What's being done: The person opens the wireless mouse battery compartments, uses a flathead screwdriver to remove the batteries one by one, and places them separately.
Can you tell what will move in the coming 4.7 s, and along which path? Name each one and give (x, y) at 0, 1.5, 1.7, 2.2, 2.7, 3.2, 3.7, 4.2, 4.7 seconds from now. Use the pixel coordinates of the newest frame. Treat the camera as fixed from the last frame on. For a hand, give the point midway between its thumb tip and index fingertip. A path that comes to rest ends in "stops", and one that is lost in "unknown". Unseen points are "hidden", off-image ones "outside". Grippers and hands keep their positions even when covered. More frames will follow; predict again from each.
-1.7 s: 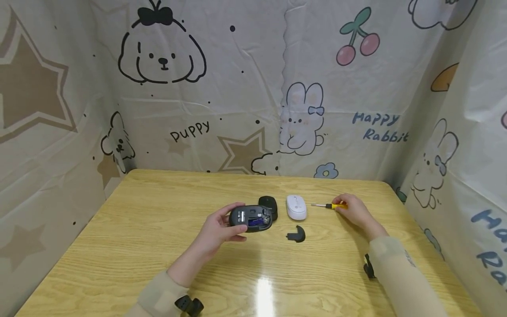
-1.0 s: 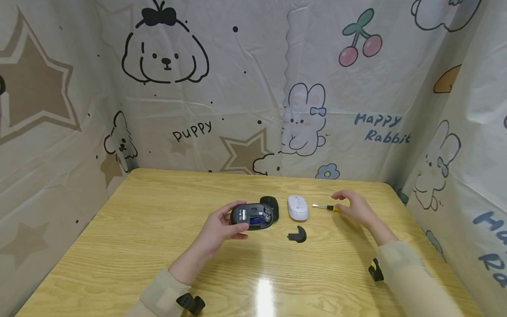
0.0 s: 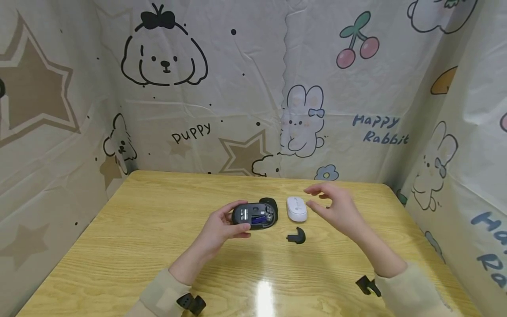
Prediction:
black wireless mouse with gray underside: (254, 216) (260, 224) (260, 224) (258, 222) (256, 220) (254, 219) (255, 224) (253, 229) (253, 227)
purple battery: (260, 220) (268, 229) (268, 229) (271, 226) (284, 219) (301, 216) (309, 225) (315, 231) (315, 235)
left hand: (249, 213) (257, 219) (257, 219) (255, 217) (251, 216) (250, 216) (250, 220) (250, 225) (250, 225)
right hand: (304, 197) (272, 227) (272, 227) (277, 223) (291, 218) (307, 215) (314, 222) (319, 227) (319, 232)

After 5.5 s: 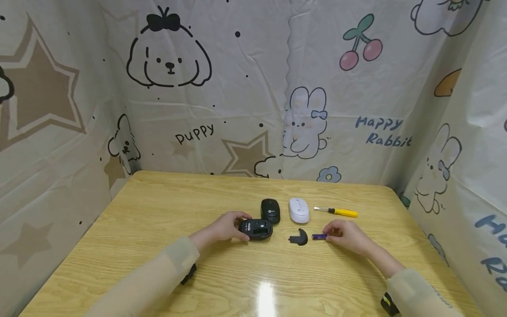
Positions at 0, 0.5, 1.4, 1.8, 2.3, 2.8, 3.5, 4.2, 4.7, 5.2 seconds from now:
black wireless mouse with white logo: (270, 210) (270, 210) (270, 210) (270, 210) (271, 210) (270, 210) (272, 203) (273, 191) (274, 191) (277, 194)
left hand: (251, 227) (248, 224) (255, 197) (259, 196) (263, 200) (263, 204) (265, 197) (264, 186) stops
right hand: (323, 233) (322, 228) (294, 206) (281, 200) (275, 202) (273, 205) (276, 199) (277, 189) (280, 188) (284, 195)

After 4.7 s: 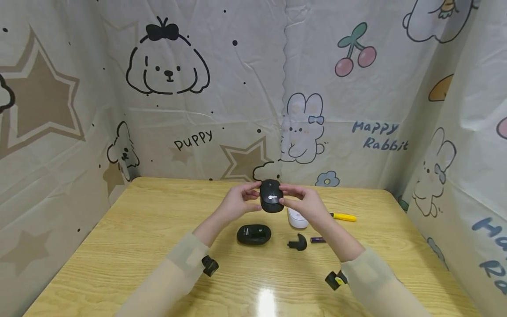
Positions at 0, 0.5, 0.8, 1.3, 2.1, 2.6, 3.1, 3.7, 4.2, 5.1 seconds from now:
black wireless mouse with white logo: (272, 195) (274, 197) (274, 203) (274, 213) (272, 221) (273, 222) (272, 222) (270, 225) (272, 230) (274, 232)
left hand: (261, 194) (262, 195) (262, 199) (261, 211) (264, 218) (268, 221) (266, 220) (263, 219) (265, 223) (268, 229)
right hand: (278, 192) (282, 199) (282, 207) (282, 214) (282, 220) (282, 220) (280, 222) (280, 219) (273, 224) (275, 226)

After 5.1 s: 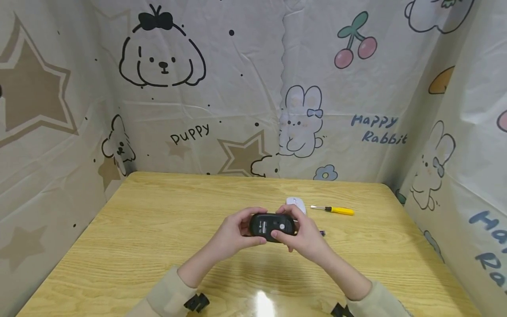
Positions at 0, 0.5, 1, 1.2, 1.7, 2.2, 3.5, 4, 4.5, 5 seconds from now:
black wireless mouse with white logo: (272, 227) (271, 227) (268, 227) (267, 227) (263, 229) (259, 229) (252, 229) stops
black battery cover: (288, 231) (287, 232) (285, 231) (284, 233) (285, 236) (293, 238) (300, 256) stops
left hand: (266, 224) (264, 223) (261, 222) (260, 223) (258, 225) (253, 225) (245, 225) stops
right hand: (273, 222) (272, 221) (278, 219) (280, 220) (285, 223) (292, 226) (298, 244) stops

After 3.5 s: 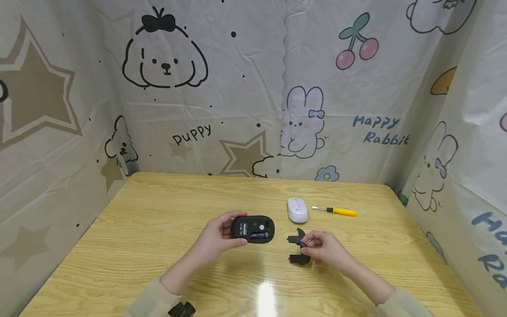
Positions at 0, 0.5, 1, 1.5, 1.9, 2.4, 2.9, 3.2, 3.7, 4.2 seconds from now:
right hand: (300, 244) (300, 245) (301, 248) (301, 246) (304, 237) (315, 219) (323, 209) (329, 207) stops

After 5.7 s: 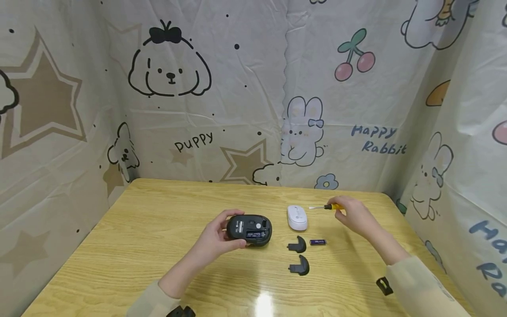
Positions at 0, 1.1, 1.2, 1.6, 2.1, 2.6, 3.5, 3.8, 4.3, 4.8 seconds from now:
black wireless mouse with white logo: (250, 229) (247, 223) (247, 222) (248, 222) (250, 218) stops
yellow-handled flathead screwdriver: (332, 207) (320, 206) (318, 208) (310, 214) (299, 220) (296, 221) (293, 221) (294, 222) stops
dark purple battery: (255, 235) (254, 228) (255, 228) (257, 227) (259, 224) stops
left hand: (245, 225) (244, 220) (244, 220) (247, 220) (251, 217) (253, 218) (253, 219) (252, 220) stops
right hand: (329, 207) (320, 207) (318, 209) (311, 214) (302, 219) (300, 220) (294, 220) (296, 221) stops

